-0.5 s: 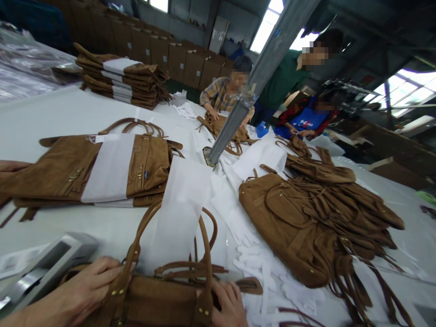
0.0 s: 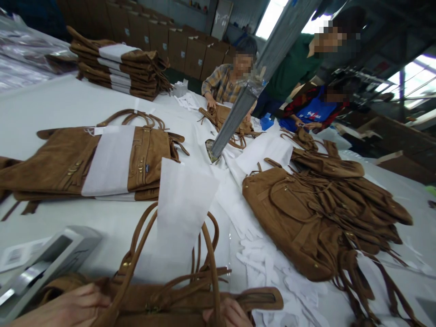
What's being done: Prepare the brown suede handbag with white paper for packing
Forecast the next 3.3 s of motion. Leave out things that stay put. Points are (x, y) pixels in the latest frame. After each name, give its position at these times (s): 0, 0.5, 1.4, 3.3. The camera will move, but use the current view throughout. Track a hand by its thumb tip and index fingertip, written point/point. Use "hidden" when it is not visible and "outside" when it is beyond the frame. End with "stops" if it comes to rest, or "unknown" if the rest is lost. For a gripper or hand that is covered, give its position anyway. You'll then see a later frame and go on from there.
brown suede handbag: (160, 301) (157, 301) (163, 308) outside
white paper strip: (183, 211) (183, 211) (183, 211) outside

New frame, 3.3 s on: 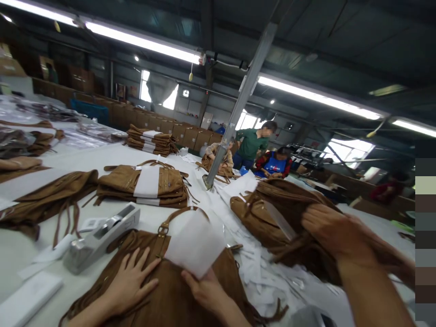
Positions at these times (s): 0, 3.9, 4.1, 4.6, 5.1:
brown suede handbag: (163, 286) outside outside outside outside
white paper strip: (194, 243) (192, 209) stops
left hand: (156, 279)/(159, 258) (75, 310)/(73, 307) (77, 310)/(75, 313) outside outside
right hand: (186, 271)/(184, 259) outside outside outside outside

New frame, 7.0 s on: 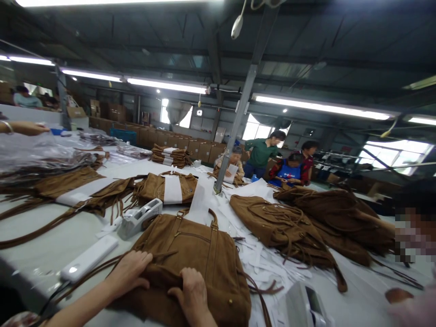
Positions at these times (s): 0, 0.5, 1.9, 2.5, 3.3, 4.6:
brown suede handbag: (183, 271) (177, 264) (178, 273) (169, 275) (167, 272) (176, 271)
left hand: (144, 282)/(149, 267) (128, 277)/(136, 266) unknown
right hand: (172, 293)/(181, 280) (176, 305)/(184, 286) (198, 303)/(199, 306) outside/(230, 296) outside/(251, 314) (218, 314)/(214, 290)

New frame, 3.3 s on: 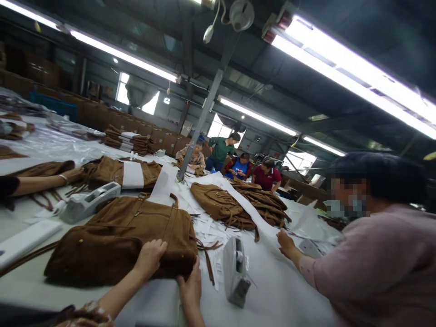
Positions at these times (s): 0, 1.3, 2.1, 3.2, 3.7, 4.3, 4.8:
brown suede handbag: (129, 241) (140, 236) (144, 237) (141, 234) (148, 237) (139, 225) (142, 224)
left hand: (152, 258)/(162, 253) (100, 249)/(107, 232) (91, 243)/(96, 248) (44, 257)/(74, 252) (168, 199)/(164, 207) (166, 220)/(163, 231) (153, 260)/(173, 252)
right hand: (184, 280)/(199, 257) (174, 260)/(172, 246) (146, 257)/(143, 262) (100, 258)/(107, 237) (102, 272)/(104, 251) (159, 264)/(160, 248) (183, 258)/(182, 261)

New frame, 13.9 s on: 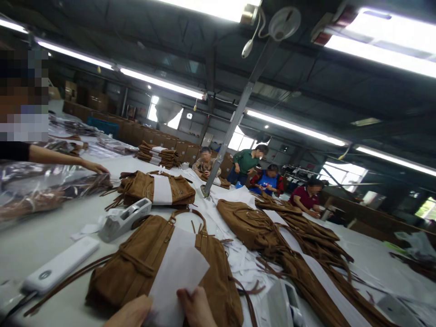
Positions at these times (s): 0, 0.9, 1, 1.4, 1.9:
white paper strip: (177, 277) (177, 267) (178, 267) (180, 255) (181, 253)
right hand: (180, 288)/(177, 297) (183, 282)/(184, 286) (184, 280)/(189, 276) (168, 275)/(169, 258) (169, 273)/(169, 256)

